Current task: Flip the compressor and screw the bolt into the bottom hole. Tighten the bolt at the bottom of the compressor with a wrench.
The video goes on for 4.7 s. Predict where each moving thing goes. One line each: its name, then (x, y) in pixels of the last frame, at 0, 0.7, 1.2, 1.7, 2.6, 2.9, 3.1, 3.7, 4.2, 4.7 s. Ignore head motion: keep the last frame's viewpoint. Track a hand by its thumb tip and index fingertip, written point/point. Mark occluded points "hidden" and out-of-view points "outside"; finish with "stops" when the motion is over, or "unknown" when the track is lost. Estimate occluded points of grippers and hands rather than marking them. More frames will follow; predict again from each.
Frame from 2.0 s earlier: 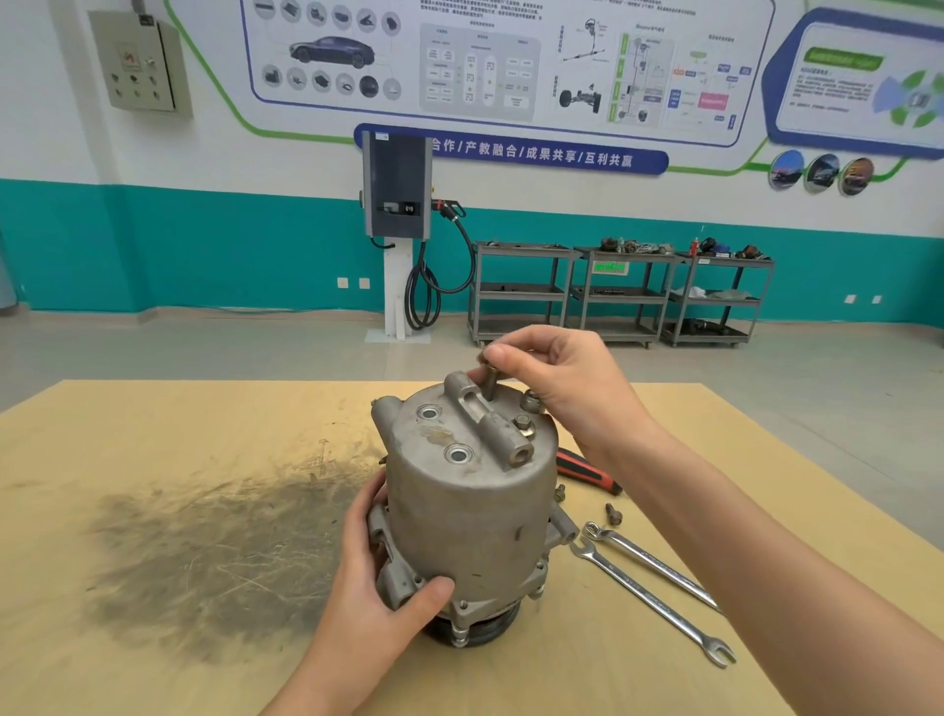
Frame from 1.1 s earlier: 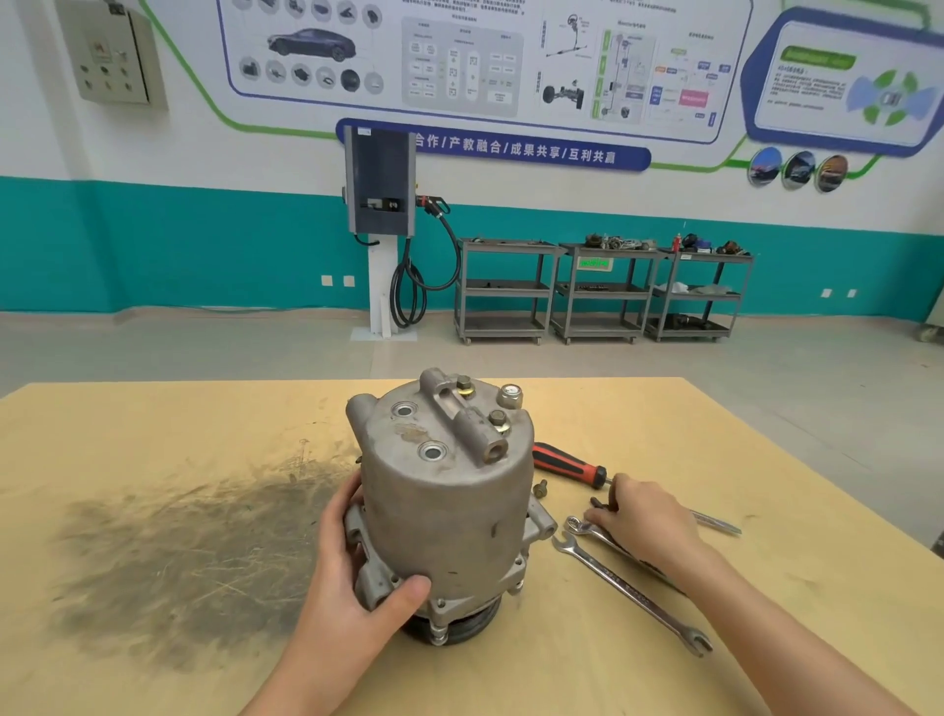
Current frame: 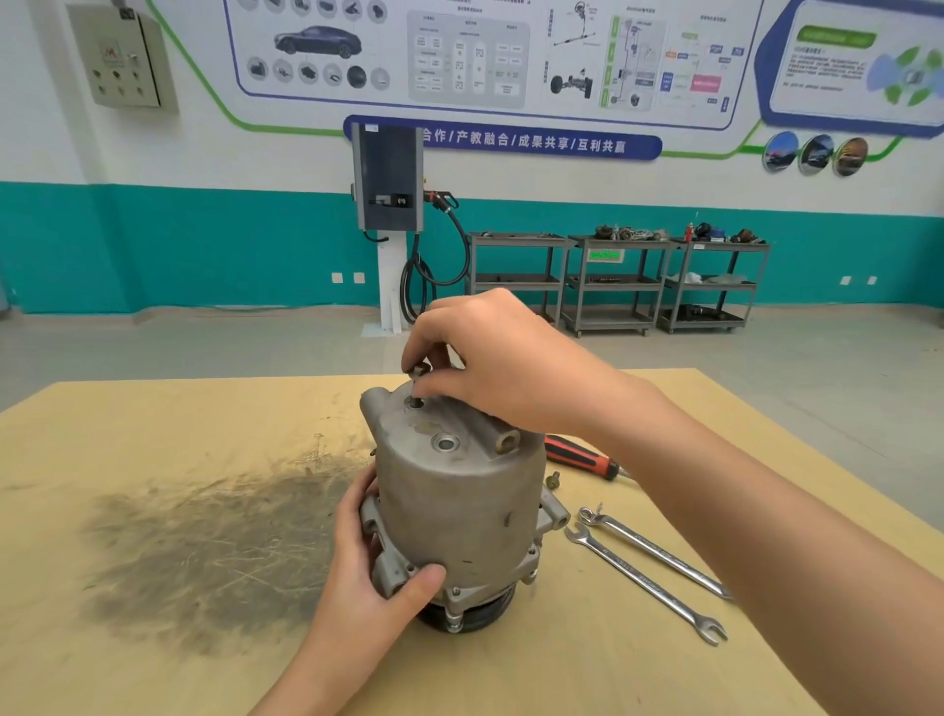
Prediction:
hex bolt with washer: (553, 480) (553, 480) (553, 472) (453, 411) (441, 434) stops
silver open-end wrench: (645, 583) (645, 583) (645, 583) (645, 583) (644, 583) (649, 471) (677, 368) (557, 365) (622, 477) (572, 368)
right hand: (402, 378)/(398, 365) (552, 331)/(541, 330) (549, 464)/(548, 464) (443, 386)/(440, 390) (651, 590)/(664, 582) (631, 484)/(640, 492) (661, 345)/(640, 368) (567, 331)/(542, 366) (603, 423)/(571, 439) (596, 324)/(561, 365)

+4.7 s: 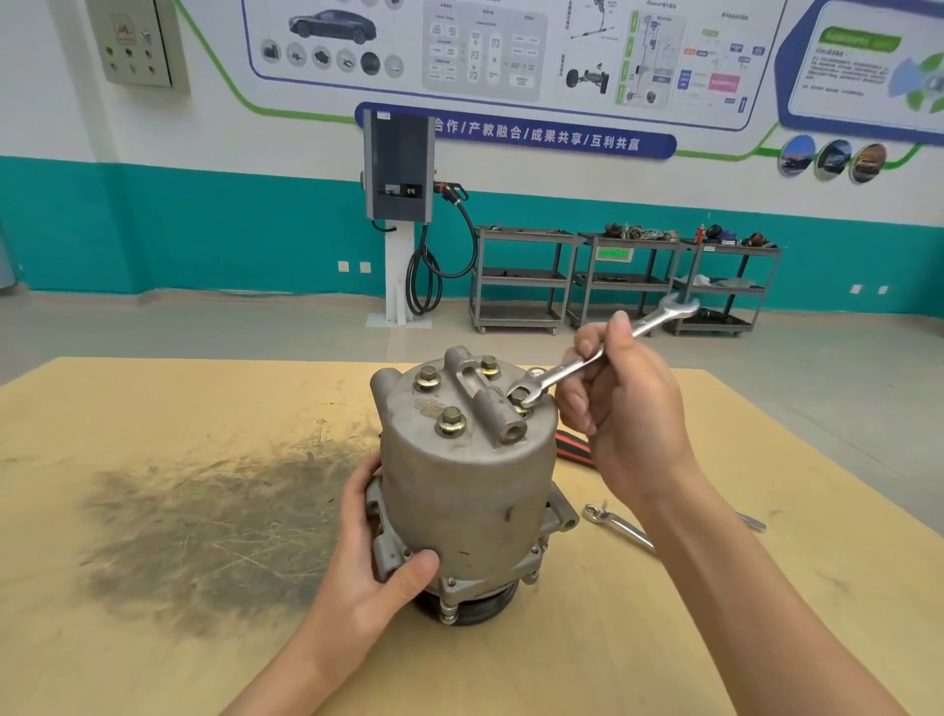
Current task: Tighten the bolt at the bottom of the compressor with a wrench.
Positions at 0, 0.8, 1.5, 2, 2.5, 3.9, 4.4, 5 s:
gray metal compressor: (468, 487) (467, 485) (467, 487) (468, 486) (467, 484) (468, 483) (462, 467) (465, 467)
silver open-end wrench: (600, 353) (620, 354) (588, 365) (566, 355) (559, 354) (615, 345) (593, 336) (596, 336)
left hand: (444, 558)/(385, 445) (442, 554)/(386, 445) (440, 561)/(385, 445) (439, 554)/(386, 448) (439, 546)/(390, 453) (493, 621)/(384, 461) (472, 578)/(392, 439) (470, 577)/(404, 437)
right hand: (617, 314)/(579, 354) (638, 315)/(588, 357) (595, 332)/(565, 365) (569, 325)/(555, 352) (569, 314)/(553, 347) (641, 294)/(598, 338) (607, 297)/(563, 330) (594, 290)/(560, 327)

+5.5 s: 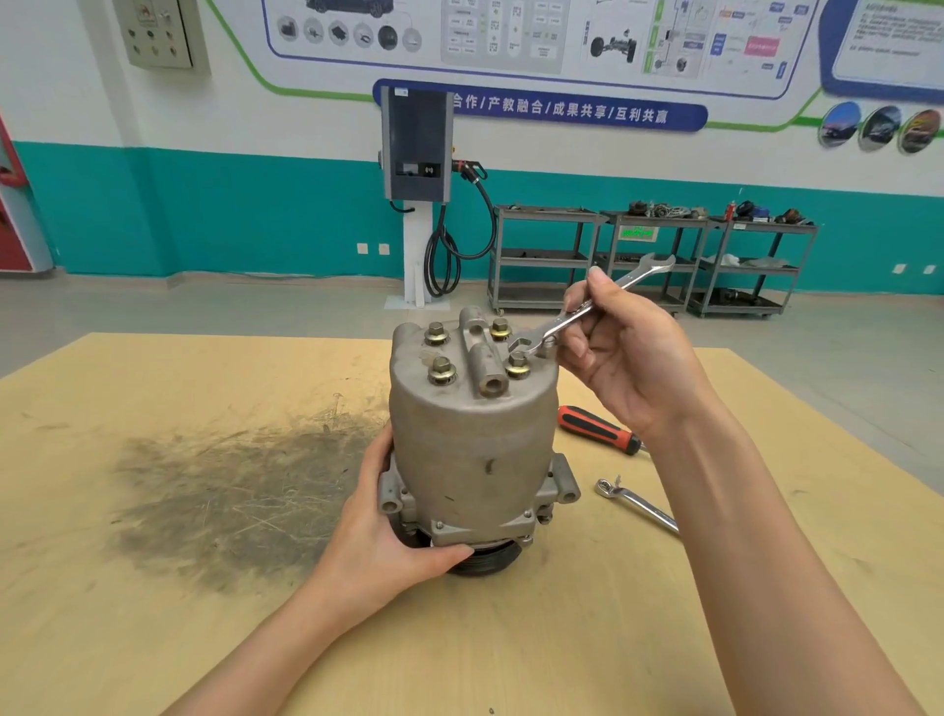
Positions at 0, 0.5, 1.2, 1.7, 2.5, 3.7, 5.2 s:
silver open-end wrench: (593, 306) (625, 293) (610, 320) (613, 323) (614, 324) (652, 334) (608, 308)
right hand: (587, 275)/(569, 308) (599, 260)/(569, 316) (624, 285)/(576, 324) (623, 283)/(570, 333) (634, 290)/(579, 331) (624, 290)/(573, 340) (618, 274)/(564, 317)

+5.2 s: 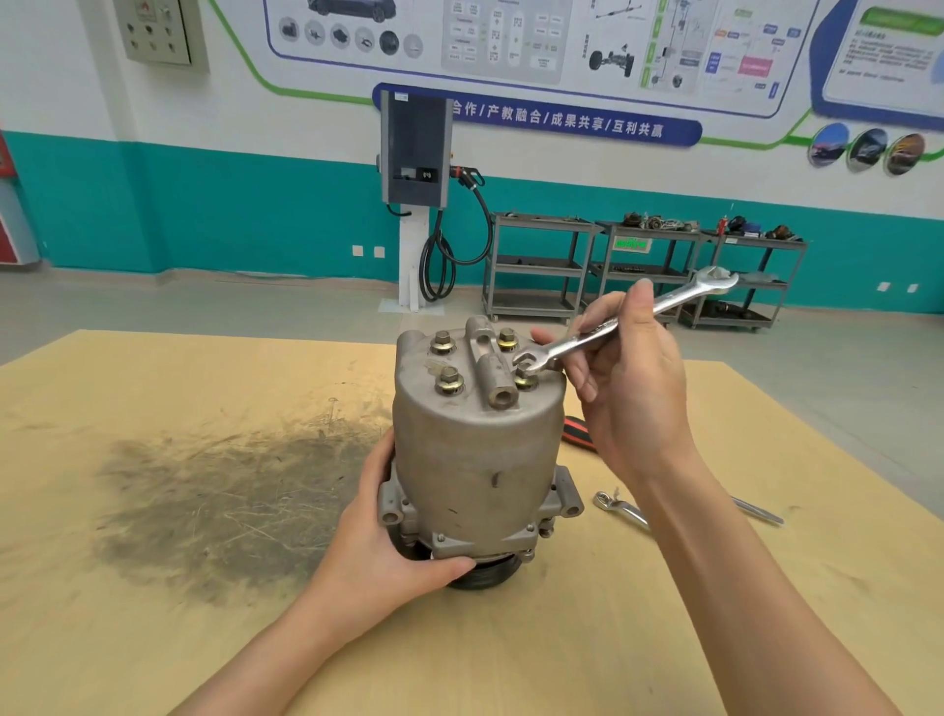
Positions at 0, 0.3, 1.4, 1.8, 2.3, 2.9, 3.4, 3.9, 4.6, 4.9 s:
silver open-end wrench: (618, 322) (618, 323) (657, 311) (688, 323) (623, 314) (642, 307) (655, 300) (620, 314) (631, 312) (665, 318)
right hand: (628, 288)/(574, 329) (625, 285)/(574, 331) (620, 277)/(586, 330) (624, 276)/(594, 328) (622, 276)/(573, 331) (614, 274)/(572, 332) (653, 267)/(597, 313) (612, 282)/(577, 326) (616, 284)/(580, 332) (599, 284)/(591, 333)

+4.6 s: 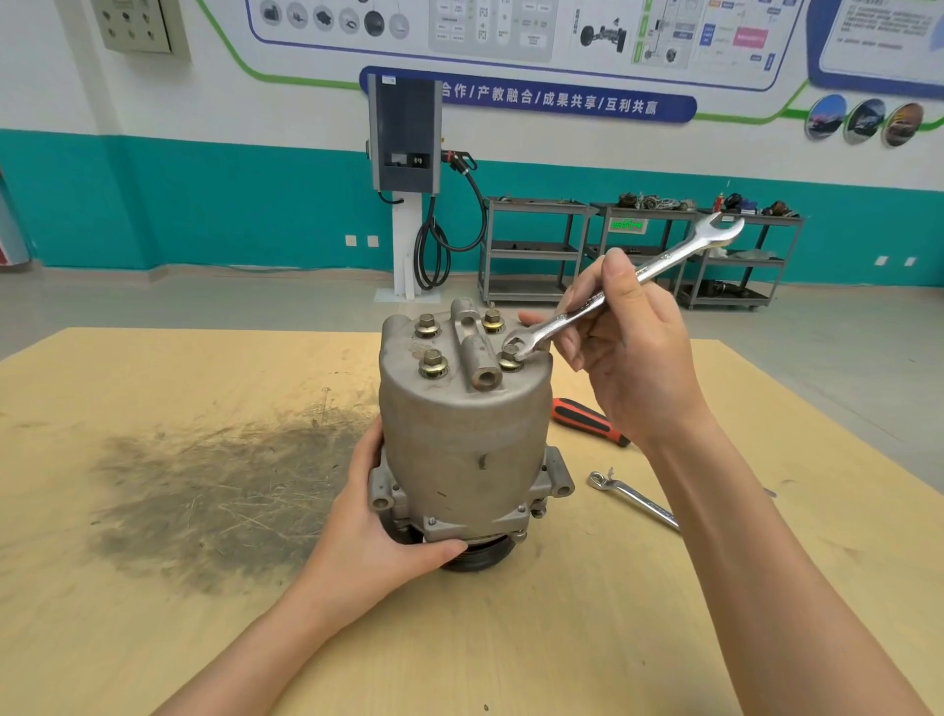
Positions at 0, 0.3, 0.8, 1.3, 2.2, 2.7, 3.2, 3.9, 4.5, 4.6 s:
silver open-end wrench: (615, 288) (646, 291) (623, 281) (610, 287) (610, 286) (627, 324) (623, 284) (625, 287) (660, 282) (655, 275)
right hand: (600, 260)/(563, 310) (578, 258)/(572, 309) (632, 242)/(571, 296) (612, 248)/(564, 303) (620, 242)/(567, 301) (543, 289)/(535, 328) (629, 241)/(568, 299) (620, 240)/(568, 309) (620, 223)/(586, 293) (638, 221)/(596, 291)

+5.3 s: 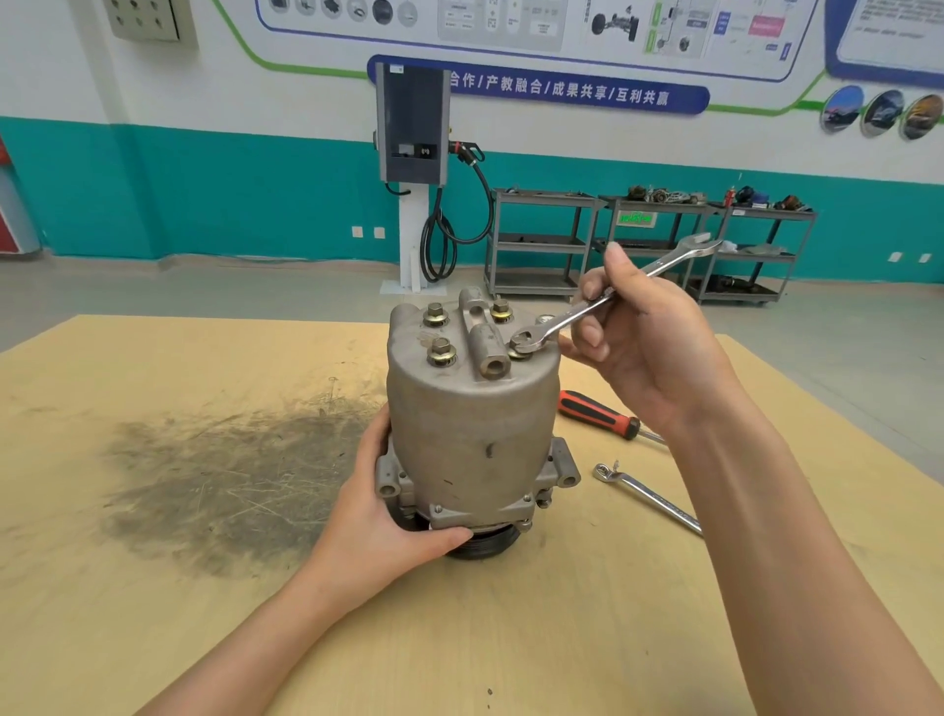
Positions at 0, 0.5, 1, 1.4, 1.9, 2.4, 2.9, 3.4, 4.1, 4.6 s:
silver open-end wrench: (611, 294) (637, 276) (676, 259) (613, 290) (612, 291) (657, 287) (651, 258) (587, 301) (586, 295) (590, 290)
right hand: (604, 245)/(584, 295) (585, 269)/(596, 296) (644, 240)/(629, 273) (602, 266)/(587, 297) (600, 263)/(582, 300) (597, 250)/(585, 297) (637, 224)/(596, 268) (579, 266)/(554, 295) (593, 250)/(561, 293) (590, 256)/(567, 291)

